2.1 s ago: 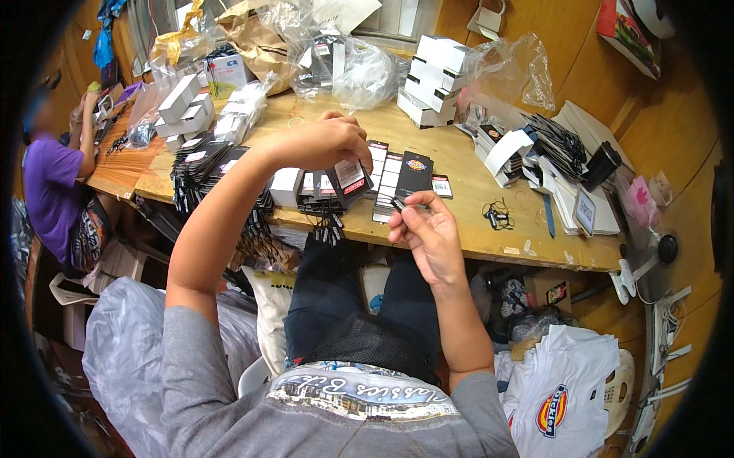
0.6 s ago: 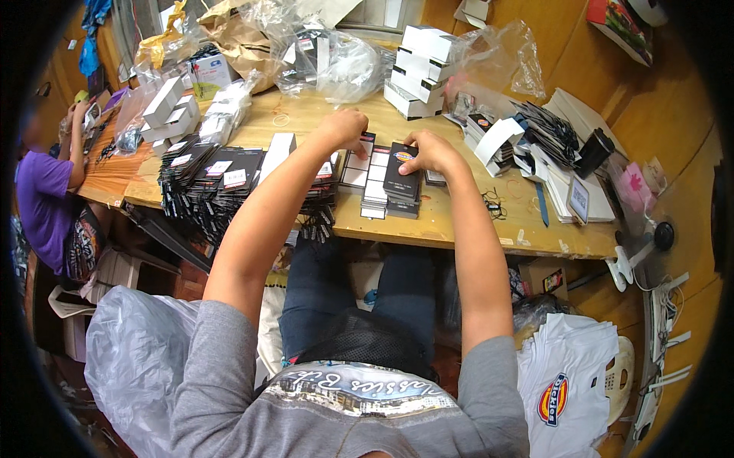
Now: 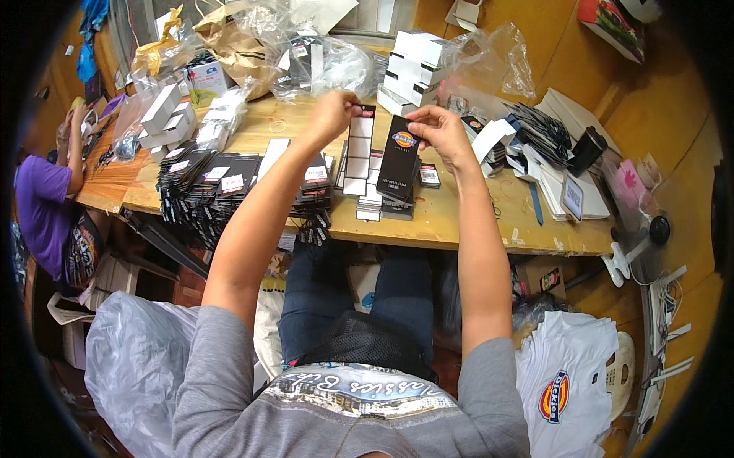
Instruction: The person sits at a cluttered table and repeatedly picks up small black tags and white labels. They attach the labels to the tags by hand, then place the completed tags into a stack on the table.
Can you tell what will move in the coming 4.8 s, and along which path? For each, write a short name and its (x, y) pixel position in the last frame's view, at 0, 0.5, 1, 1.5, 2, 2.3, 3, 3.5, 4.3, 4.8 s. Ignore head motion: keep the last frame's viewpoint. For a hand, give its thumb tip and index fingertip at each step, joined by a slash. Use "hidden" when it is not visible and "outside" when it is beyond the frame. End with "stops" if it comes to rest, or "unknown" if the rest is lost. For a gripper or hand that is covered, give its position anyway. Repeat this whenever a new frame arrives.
black Dickies logo tag: (399, 158) (397, 173) (398, 201) (403, 216) (407, 251) (403, 254) (406, 261) (405, 263) (402, 290) (398, 290)
long tag with white panels: (360, 142) (388, 191) (401, 231) (401, 246) (401, 279) (395, 281) (399, 289) (400, 292) (385, 324) (382, 326)
small barcode label: (429, 174) (429, 174) (440, 179) (423, 197) (400, 237) (398, 245) (400, 251) (399, 253) (401, 276) (396, 277)
black string with plastic seal: hidden hidden hidden hidden (482, 206) (483, 204) (483, 194) (453, 164) (458, 171) (460, 167)
left hand: (360, 113)/(360, 106) (392, 139)/(389, 135) (380, 163)/(376, 162) (393, 190)/(388, 189) (396, 226)/(390, 222) (393, 233)/(387, 227) (395, 238)/(389, 234) (393, 240)/(389, 236) (399, 259)/(396, 257) (392, 262)/(392, 256)
right hand: (409, 129)/(411, 121) (425, 133)/(425, 135) (443, 176)/(448, 168) (439, 188)/(441, 180) (495, 180)/(499, 184) (497, 148)/(495, 152) (524, 85)/(523, 88) (508, 72)/(506, 75) (515, 177)/(515, 172) (457, 153)/(458, 151)

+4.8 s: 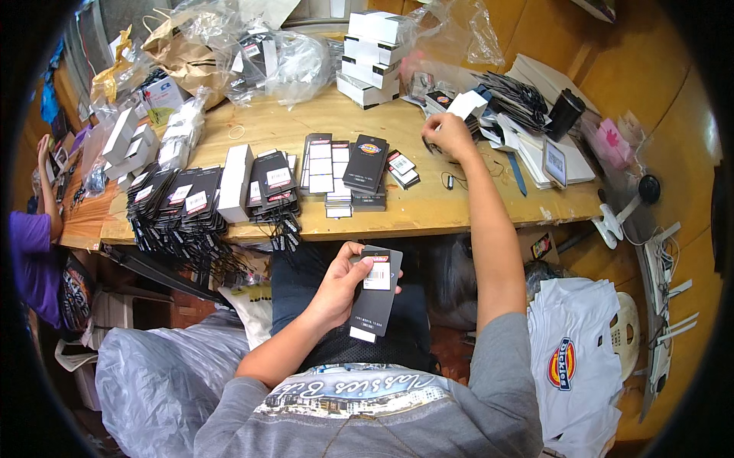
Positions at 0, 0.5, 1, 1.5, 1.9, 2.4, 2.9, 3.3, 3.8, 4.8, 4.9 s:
black Dickies logo tag: (376, 291) (380, 290) (372, 268) (385, 252) (366, 272) (382, 284) (355, 267) (362, 260) (335, 250) (347, 251) (346, 251)
long tag with white panels: (362, 334) (369, 332) (360, 301) (352, 297) (346, 295) (358, 313) (351, 306) (366, 298) hidden hidden hidden
small barcode label: (377, 271) (381, 271) (370, 257) (382, 248) (365, 266) (386, 279) (354, 253) (357, 242) (361, 241) (373, 245) (371, 250)
black string with plastic seal: (431, 145) (430, 152) (452, 123) (390, 212) (373, 232) (390, 250) hidden hidden hidden (413, 253) (408, 262)
left hand: (369, 258)/(369, 251) (373, 256)/(376, 253) (360, 239)/(376, 233) (376, 231)/(384, 237) (356, 255)/(364, 252) (382, 266)/(388, 263) (344, 240)/(352, 235) (353, 245)/(357, 229) (351, 251)/(346, 232) (349, 259)/(355, 233) (347, 256)/(349, 236)
right hand: (427, 131)/(428, 129) (452, 98)/(449, 96) (473, 99)/(464, 96) (438, 190)/(425, 185) (467, 205)/(472, 200) (471, 178)/(461, 177) (457, 219)/(453, 197) (369, 247)/(367, 239) (375, 243)/(378, 241) (384, 243)/(392, 242) (380, 251)/(388, 249)

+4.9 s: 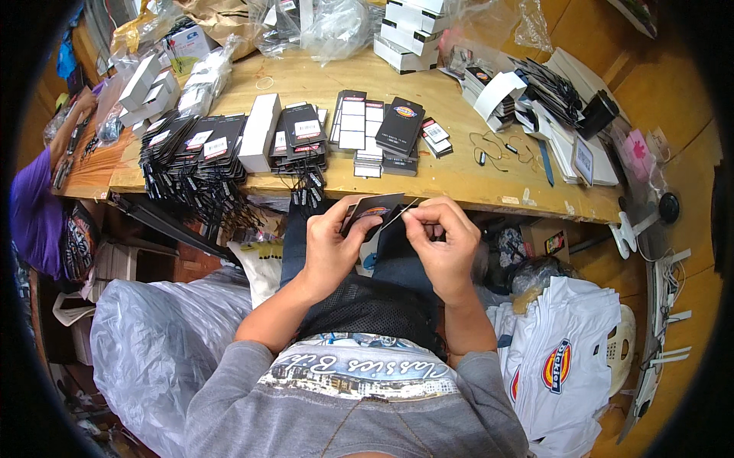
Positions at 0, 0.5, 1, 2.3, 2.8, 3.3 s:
black Dickies logo tag: (373, 213) (390, 215) (397, 210) (372, 238) (369, 230) (364, 223)
long tag with white panels: hidden hidden (392, 210) (367, 239) (366, 231) (359, 220)
small barcode label: (400, 214) (395, 221) (400, 212) (378, 233) (374, 225) (380, 224)
black string with plastic seal: (436, 232) (430, 240) (412, 239) hidden (380, 259) (422, 227)
left hand: (372, 218)/(378, 196) (378, 225)/(385, 197) (372, 220)/(380, 196) (367, 231)/(373, 223) (368, 220)/(368, 218) (336, 194)/(337, 196)
right hand: (409, 216)/(418, 215) (405, 223)/(413, 223) (410, 213)/(419, 212) (383, 240)/(393, 237) (376, 234)/(388, 228) (414, 233)/(412, 224)

